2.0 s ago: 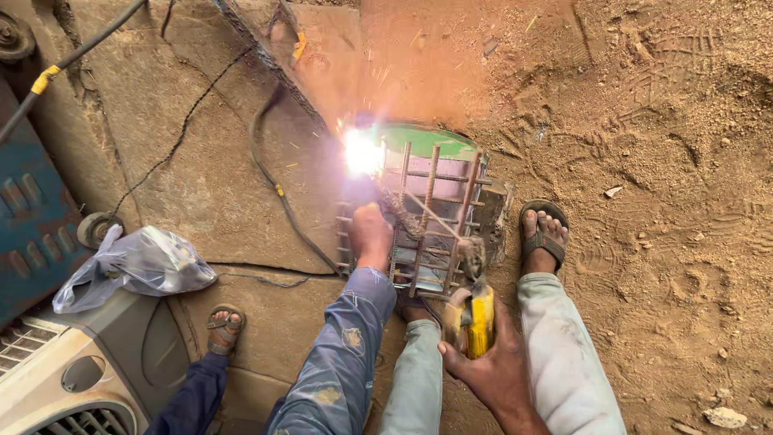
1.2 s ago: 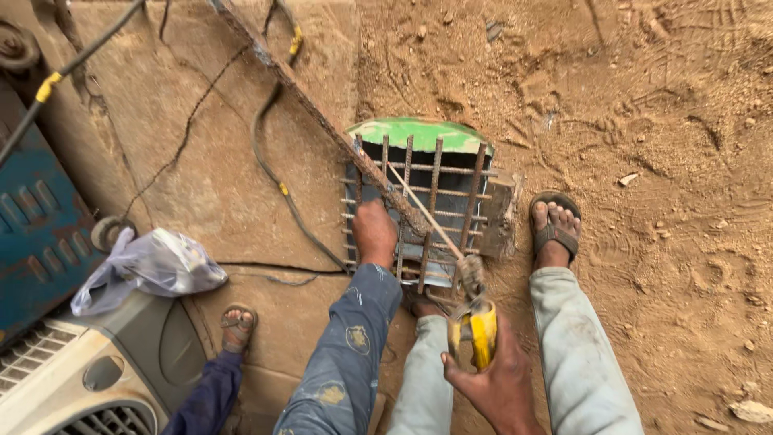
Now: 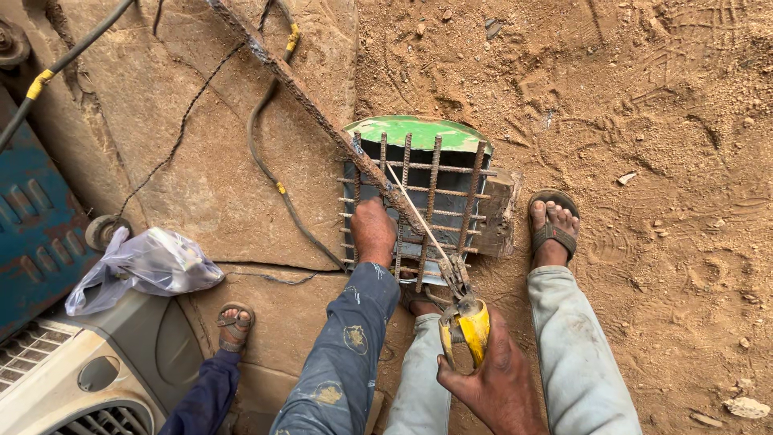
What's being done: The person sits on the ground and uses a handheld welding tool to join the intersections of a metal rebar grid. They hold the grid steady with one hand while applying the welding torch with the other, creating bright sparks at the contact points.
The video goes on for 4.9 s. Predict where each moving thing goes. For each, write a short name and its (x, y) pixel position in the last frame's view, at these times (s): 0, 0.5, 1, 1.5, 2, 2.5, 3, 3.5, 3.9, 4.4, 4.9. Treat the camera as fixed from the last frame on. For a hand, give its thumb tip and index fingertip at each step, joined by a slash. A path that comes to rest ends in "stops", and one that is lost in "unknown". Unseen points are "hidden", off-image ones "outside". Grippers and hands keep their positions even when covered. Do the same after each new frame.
yellow welding electrode holder: (469, 319) (481, 306) (485, 307) (464, 313) (486, 309) (500, 316) (569, 301) (569, 287) (545, 280) (527, 303) (523, 335)
left hand: (381, 215)/(379, 211) (386, 202)/(379, 195) (385, 202)/(381, 196) (383, 203)/(381, 196) (387, 203)/(383, 198) (393, 196)/(397, 195) (406, 128)/(399, 122) (406, 128)/(397, 117) (415, 123)/(406, 115) (411, 137)/(412, 136) (439, 160)/(440, 160)
right hand: (443, 363)/(487, 300) (449, 346)/(492, 287) (452, 347)/(497, 288) (443, 350)/(487, 290) (452, 350)/(495, 291) (467, 355)/(507, 299) (504, 331)/(582, 288) (515, 322)/(577, 280) (512, 308)/(549, 261) (502, 328)/(534, 282) (488, 360)/(532, 311)

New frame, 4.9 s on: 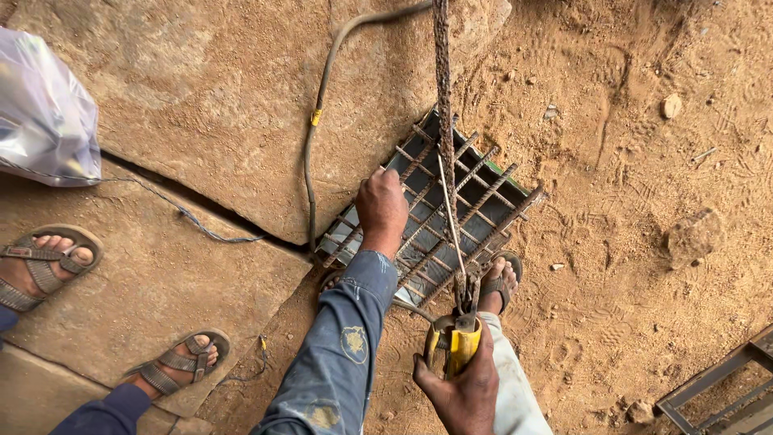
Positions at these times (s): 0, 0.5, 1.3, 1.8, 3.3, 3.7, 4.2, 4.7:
yellow welding electrode holder: (463, 335) (465, 307) (481, 301) (480, 312) (464, 310) (447, 305) (436, 312) (403, 362)
left hand: (392, 182)/(394, 183) (392, 150)/(392, 151) (392, 154)/(393, 152) (401, 161)/(393, 160) (386, 158)/(389, 152) (389, 162)/(388, 157) (392, 154)/(393, 154) (358, 221)/(340, 211)
right hand: (419, 360)/(475, 315) (421, 335)/(467, 294) (432, 328)/(471, 293) (440, 329)/(498, 277) (422, 333)/(481, 287) (421, 333)/(473, 287) (413, 333)/(466, 289) (404, 377)/(457, 332)

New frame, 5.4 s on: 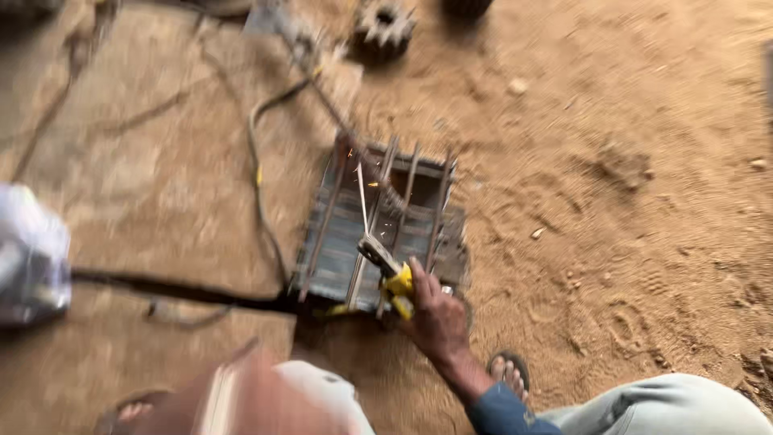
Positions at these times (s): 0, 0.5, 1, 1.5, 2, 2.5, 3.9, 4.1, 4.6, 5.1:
yellow welding electrode holder: (396, 280) (411, 262) (437, 257) (430, 256) (415, 256) (423, 256) (432, 255) stops
left hand: (352, 254)/(338, 228) (392, 239)/(389, 214) (354, 120)/(353, 114) (357, 149)/(347, 150) stops
right hand: (388, 320)/(417, 260) (391, 294)/(433, 242) (402, 286)/(447, 240) (397, 287)/(443, 239) (403, 290)/(438, 239) (400, 286)/(440, 237) stops

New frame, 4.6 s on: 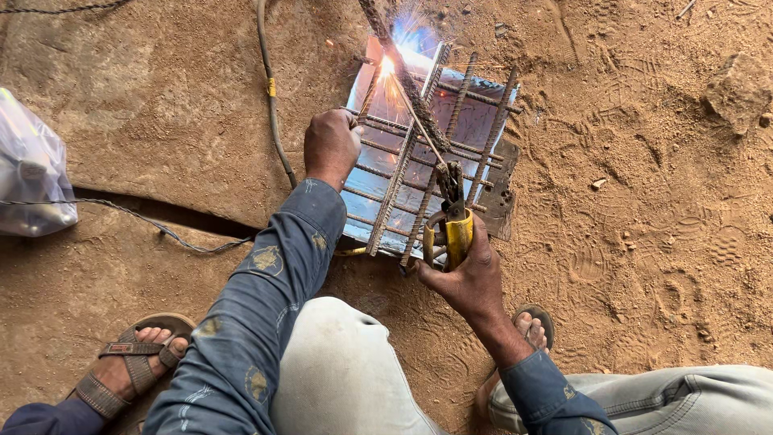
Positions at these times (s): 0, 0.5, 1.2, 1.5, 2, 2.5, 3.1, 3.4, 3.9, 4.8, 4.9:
yellow welding electrode holder: (455, 230) (456, 228) (519, 251) (530, 257) (520, 252) (501, 245) (506, 247) (508, 247) (506, 245) (498, 246) (496, 248)
short thin rebar rod: (403, 150) (403, 150) (403, 150) (410, 148) (408, 137) (413, 132) (412, 139) (405, 142) stops
left hand: (360, 129)/(356, 127) (363, 128)/(355, 126) (378, 131)/(371, 132) (396, 145)/(392, 142) (390, 146)/(382, 142) (389, 149)/(380, 147) (391, 150)/(382, 146) (385, 151)/(376, 156) (381, 153)/(373, 155) stops
right hand: (421, 262)/(457, 211) (420, 261)/(457, 210) (468, 280)/(512, 242) (484, 278)/(523, 250) (476, 282)/(513, 247) (466, 276)/(498, 231) (471, 276)/(502, 241) (471, 277)/(501, 247) (466, 278)/(498, 240) (463, 281)/(494, 239) (462, 281)/(490, 248)

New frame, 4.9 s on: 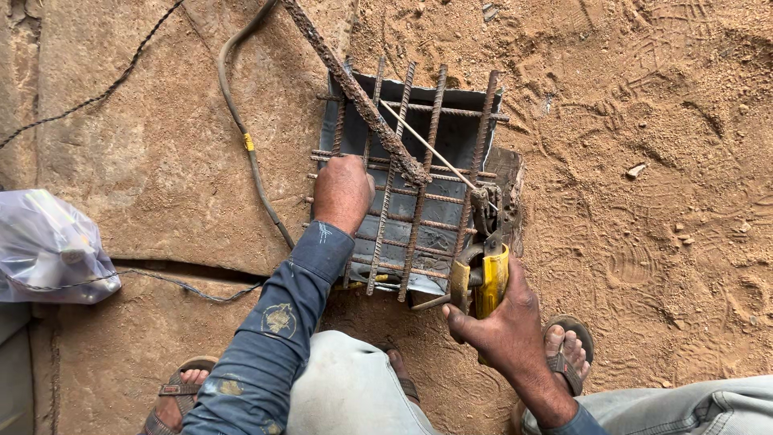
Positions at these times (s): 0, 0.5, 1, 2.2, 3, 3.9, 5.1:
left hand: (366, 174)/(358, 176) (364, 176)/(357, 179) (357, 153)/(356, 155) (365, 166)/(356, 159) (361, 174)/(356, 173) stops
right hand: (448, 310)/(486, 265) (450, 310)/(490, 266) (453, 295)/(495, 246) (450, 295)/(492, 250) (447, 302)/(485, 252) (443, 302)/(481, 259) (447, 299)/(481, 258)

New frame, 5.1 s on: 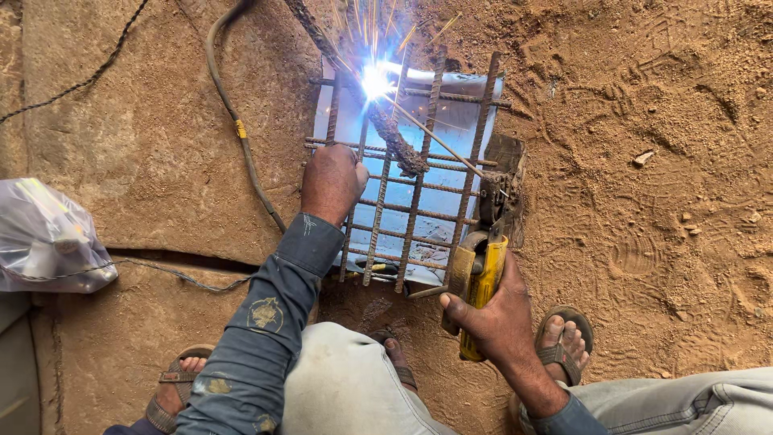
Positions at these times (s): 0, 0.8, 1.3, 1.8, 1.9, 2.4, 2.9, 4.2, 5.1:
yellow welding electrode holder: (488, 266) (485, 262) (483, 262) (506, 260) (505, 264) (506, 266) (513, 255) (495, 257) (493, 255)
short thin rebar rod: (360, 160) (360, 158) (359, 159) (354, 161) (355, 165) (348, 158) (349, 144) stops
left hand: (361, 167)/(352, 169) (362, 167)/(353, 169) (360, 166)/(352, 169) (361, 165)/(352, 166) (361, 165)/(353, 164) (368, 158)/(361, 162) (385, 147)/(372, 147) (381, 168)/(374, 168) (375, 165)/(373, 168)
right hand: (442, 296)/(478, 253) (441, 295)/(479, 247) (440, 293)/(476, 248) (460, 287)/(494, 253) (460, 287)/(494, 254) (458, 288)/(495, 251) (462, 281)/(506, 234) (444, 283)/(489, 245) (444, 282)/(488, 242)

